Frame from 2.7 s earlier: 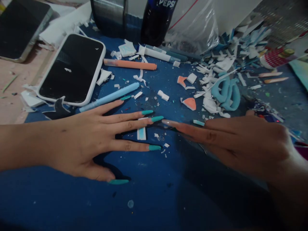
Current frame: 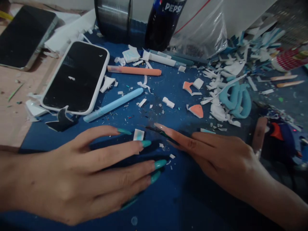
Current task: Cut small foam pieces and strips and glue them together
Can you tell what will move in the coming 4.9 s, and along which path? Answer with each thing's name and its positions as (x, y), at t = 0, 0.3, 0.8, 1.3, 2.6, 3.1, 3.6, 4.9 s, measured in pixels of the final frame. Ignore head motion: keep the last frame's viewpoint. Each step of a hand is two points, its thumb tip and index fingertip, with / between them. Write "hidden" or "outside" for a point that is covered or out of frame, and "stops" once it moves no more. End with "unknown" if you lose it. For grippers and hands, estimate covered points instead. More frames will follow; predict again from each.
green craft knife: (163, 133) (160, 136) (156, 135) (156, 134) (164, 130) (165, 136) (159, 135) (184, 137)
left hand: (118, 184)/(146, 181) (116, 182)/(145, 160) (111, 178)/(145, 160) (109, 178)/(147, 160) unknown
right hand: (192, 144)/(168, 128) (192, 144)/(163, 132) (192, 142)/(163, 130) (195, 143)/(165, 129) (194, 140)/(167, 126) (194, 147)/(175, 136) (184, 146)/(165, 136) (183, 171)/(201, 169)

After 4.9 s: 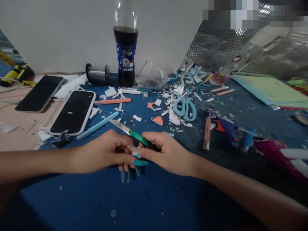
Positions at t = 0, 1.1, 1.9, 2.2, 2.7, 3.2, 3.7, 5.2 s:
green craft knife: (135, 135) (174, 107) (166, 115) (168, 120) (162, 122) (159, 120) (164, 119) (190, 96)
small blue and white foam piece: hidden (159, 119) (152, 131) (153, 140) (150, 141) (150, 141) (151, 139) (148, 120)
left hand: (138, 161)/(139, 163) (146, 102)/(150, 95) (150, 135)/(150, 99) (156, 147)/(153, 110) (153, 146)/(152, 112) (155, 146)/(152, 111) (154, 146)/(152, 112) (148, 119)/(150, 116)
right hand: (132, 153)/(148, 154) (164, 110)/(167, 122) (156, 120)/(156, 128) (154, 126)/(158, 136) (146, 135)/(150, 135) (148, 135)/(146, 132) (153, 133)/(151, 132) (174, 99)/(182, 114)

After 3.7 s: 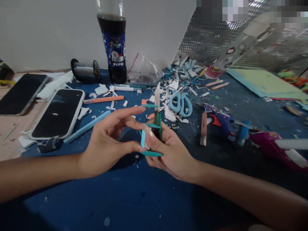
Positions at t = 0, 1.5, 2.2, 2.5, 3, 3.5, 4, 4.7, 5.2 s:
green craft knife: (157, 116) (185, 89) (167, 107) (162, 118) (158, 126) (165, 117) (165, 119) (185, 86) (173, 119)
small blue and white foam piece: (143, 139) (141, 117) (145, 122) (142, 130) (143, 131) (144, 131) (146, 133) (164, 107) (167, 127)
left hand: (147, 145)/(144, 108) (140, 116)/(143, 113) (143, 122)/(149, 111) (143, 132)/(135, 127) (141, 139)/(131, 145) (127, 102)/(133, 101) (135, 128)/(132, 137) (130, 110)/(132, 117) (135, 119)/(129, 118)
right hand: (144, 132)/(144, 130) (168, 93)/(177, 109) (152, 114)/(155, 133) (148, 121)/(158, 143) (142, 131)/(152, 155) (151, 122)/(155, 145) (148, 126)/(152, 147) (165, 97)/(173, 120) (171, 123)/(168, 121)

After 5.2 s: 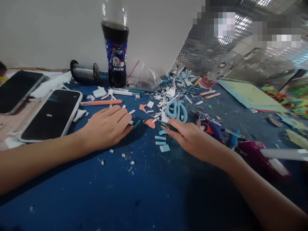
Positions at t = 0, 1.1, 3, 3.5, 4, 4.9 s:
orange and white triangular foam piece: (150, 123) (150, 123) (117, 129) (109, 139) (109, 137) (138, 167)
blue hot glue gun: (213, 127) (213, 127) (213, 128) (229, 120) (209, 121) (173, 124)
left hand: (132, 124)/(126, 122) (132, 127)/(129, 124) (119, 134)/(129, 122) (109, 146)/(116, 136) (105, 146)/(109, 133) (138, 186)/(143, 171)
right hand: (167, 130)/(164, 127) (167, 125)/(165, 124) (206, 128)/(221, 134) (213, 122)/(220, 137) unknown

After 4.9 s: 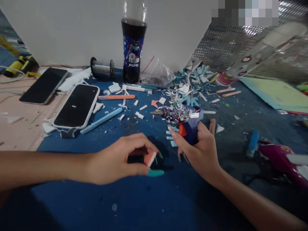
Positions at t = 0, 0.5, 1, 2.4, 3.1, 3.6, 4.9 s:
orange and white triangular foam piece: (150, 158) (131, 138) (130, 139) (133, 141) (132, 137) stops
blue hot glue gun: (189, 119) (184, 119) (182, 120) (176, 127) (206, 106) (221, 104) (202, 111)
left hand: (152, 173)/(157, 161) (132, 141)/(133, 128) (131, 136)/(123, 139) (129, 142)/(132, 124) (132, 137)/(131, 121) (102, 80)/(93, 66) unknown
right hand: (170, 129)/(183, 134) (168, 132)/(180, 132) (168, 133)/(183, 135) (171, 136)/(176, 132) (188, 120)/(199, 125) (202, 113)/(216, 118) (187, 122)/(198, 127)

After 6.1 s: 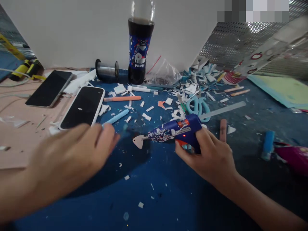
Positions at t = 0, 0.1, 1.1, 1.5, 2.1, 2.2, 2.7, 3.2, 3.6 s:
blue hot glue gun: (183, 130) (182, 129) (182, 131) (184, 131) (186, 131) (186, 132) (187, 130) (187, 131) (189, 136)
left hand: (112, 135)/(102, 136) (125, 172)/(128, 164) (128, 174)/(135, 162) stops
right hand: (182, 139)/(190, 143) (182, 138)/(189, 142) (183, 136)/(187, 137) (184, 138)/(185, 136) (185, 138)/(184, 131) (186, 139)/(184, 133) (188, 138)/(185, 132) (187, 139)/(184, 131) (192, 141)/(189, 134)

